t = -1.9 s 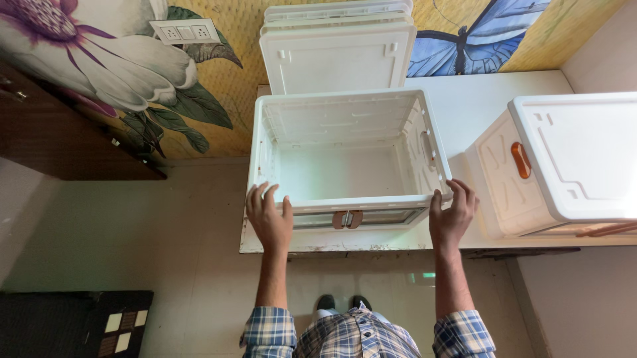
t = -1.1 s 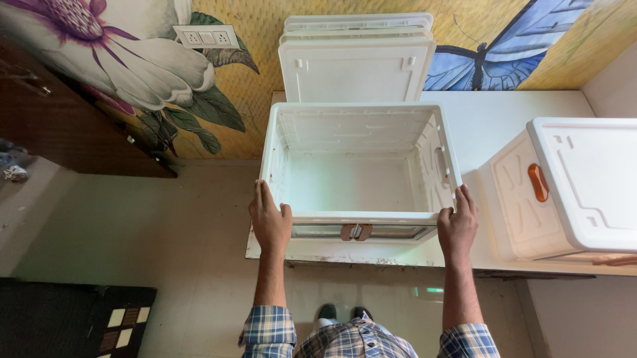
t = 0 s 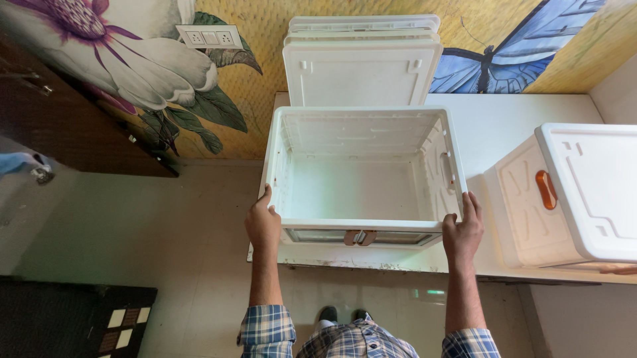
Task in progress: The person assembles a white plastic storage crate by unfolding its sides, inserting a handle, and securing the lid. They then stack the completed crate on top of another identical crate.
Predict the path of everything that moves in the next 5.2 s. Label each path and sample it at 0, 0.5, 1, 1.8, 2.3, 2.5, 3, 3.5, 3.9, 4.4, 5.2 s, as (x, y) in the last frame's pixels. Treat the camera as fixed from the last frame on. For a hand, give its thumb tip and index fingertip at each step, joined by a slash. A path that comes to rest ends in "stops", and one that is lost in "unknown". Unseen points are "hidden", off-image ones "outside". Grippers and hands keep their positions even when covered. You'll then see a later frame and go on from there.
left hand: (272, 207)/(268, 186) (270, 210)/(268, 186) (268, 211)/(268, 188) (272, 203)/(268, 175) (279, 191)/(270, 170) (303, 167)/(296, 153) (335, 105)/(335, 100) (334, 74)/(337, 70) (326, 60)/(327, 57) (324, 55)/(326, 52) (314, 60)/(318, 59)
right hand: (456, 216)/(466, 194) (461, 220)/(467, 193) (460, 216)/(465, 190) (459, 216)/(467, 189) (451, 206)/(467, 184) (436, 175)/(450, 154) (397, 109)/(407, 90) (394, 76)/(395, 67) (400, 62)/(399, 55) (404, 57)/(398, 52) (417, 58)/(412, 59)

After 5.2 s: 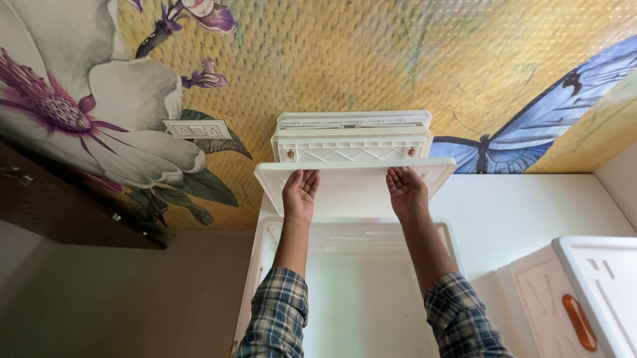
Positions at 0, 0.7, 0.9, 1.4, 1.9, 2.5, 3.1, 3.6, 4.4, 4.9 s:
white plastic crate lid: (355, 188) (363, 222) (368, 241) (365, 288) (361, 305) (354, 301) (352, 304) stops
left hand: (299, 171)/(303, 168) (286, 212)/(293, 210) (279, 241)/(287, 237) (278, 313)/(284, 301) outside outside outside outside outside outside
right hand: (407, 169)/(402, 168) (438, 211)/(439, 213) (446, 248)/(449, 249) (450, 320)/(451, 319) outside outside outside outside outside outside

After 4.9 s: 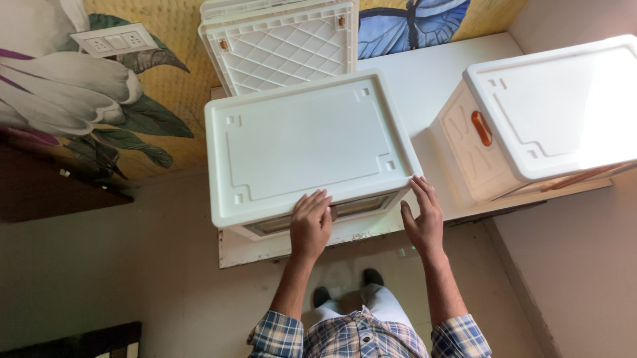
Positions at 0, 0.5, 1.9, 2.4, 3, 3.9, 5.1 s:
left hand: (325, 207)/(328, 198) (389, 188)/(388, 179) (367, 104)/(361, 83) (365, 97)/(359, 81) (365, 100)/(359, 81) (363, 157)/(346, 140) (255, 203)/(217, 188)
right hand: (405, 203)/(411, 181) (420, 180)/(417, 164) (389, 109)/(384, 92) (385, 106)/(380, 88) (386, 105)/(381, 87) (401, 146)/(397, 126) (267, 206)/(262, 196)

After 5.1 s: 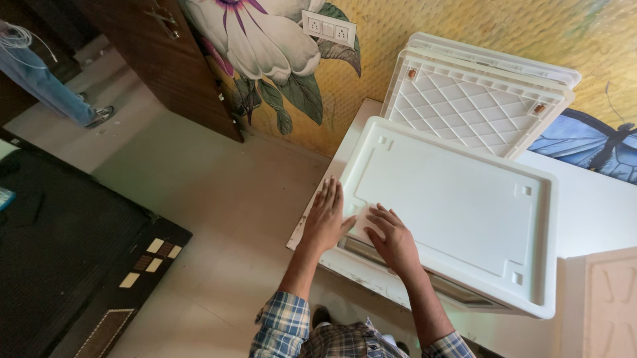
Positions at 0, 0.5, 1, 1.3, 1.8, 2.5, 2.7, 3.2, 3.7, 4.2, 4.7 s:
left hand: (355, 216)/(336, 182) (357, 216)/(339, 180) (360, 210)/(347, 175) (364, 198)/(349, 166) (367, 174)/(360, 145) (376, 148)/(372, 129) (377, 146)/(374, 129) (377, 148)/(374, 132) (378, 146)/(374, 130) (373, 148)/(376, 133) (355, 183)/(361, 174)
right hand: (367, 228)/(368, 217) (357, 224)/(361, 212) (375, 218)/(384, 196) (394, 207)/(404, 184) (398, 179)/(410, 157) (389, 141)/(390, 121) (390, 133)/(387, 119) (386, 134)/(386, 124) (386, 132)/(386, 121) (399, 159)/(409, 140) (430, 232)/(449, 203)

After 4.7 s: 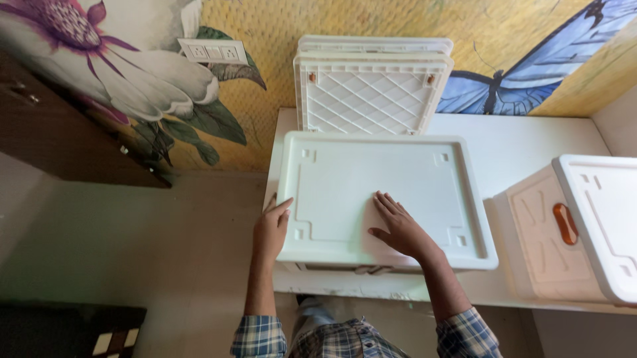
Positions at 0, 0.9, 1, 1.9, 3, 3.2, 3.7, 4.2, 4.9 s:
white plastic storage crate with brown door handles: (373, 271) (373, 271) (373, 271) (373, 273) (384, 303) (395, 317) outside outside outside
white plastic crate lid: (381, 196) (378, 198) (378, 198) (378, 199) (408, 217) (432, 223) (545, 274) outside outside
left hand: (287, 211)/(290, 199) (330, 264)/(332, 262) (327, 263)/(328, 263) (336, 247)/(335, 246) (349, 264)/(329, 256) (360, 274)/(340, 256) (427, 319)/(399, 275) (577, 350)/(526, 297) outside
right hand: (370, 229)/(376, 196) (405, 270)/(408, 266) (408, 268)/(412, 265) (415, 252)/(407, 253) (443, 292)/(446, 282) (464, 314)/(466, 298) outside outside outside

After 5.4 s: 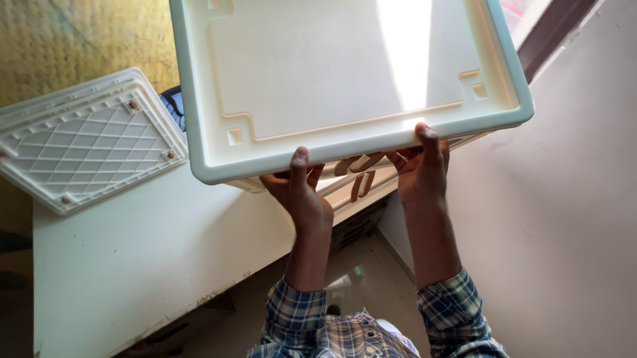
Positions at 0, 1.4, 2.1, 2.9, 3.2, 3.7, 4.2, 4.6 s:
white plastic storage crate with brown door handles: (358, 165) (380, 153) (365, 155) (358, 160) stops
white plastic crate lid: (343, 58) (341, 57) (341, 55) (325, 61) stops
left hand: (301, 151)/(274, 152) (345, 131)/(326, 155) (304, 204)/(297, 207) (288, 221)/(265, 211) (286, 223)/(264, 213) (285, 225)/(260, 215) (279, 229)/(263, 218) (276, 228)/(263, 219)
right hand: (422, 128)/(420, 119) (438, 96)/(425, 107) (440, 140)/(445, 138) (419, 157)/(426, 148) (420, 157)/(427, 147) (422, 158)/(426, 142) stops

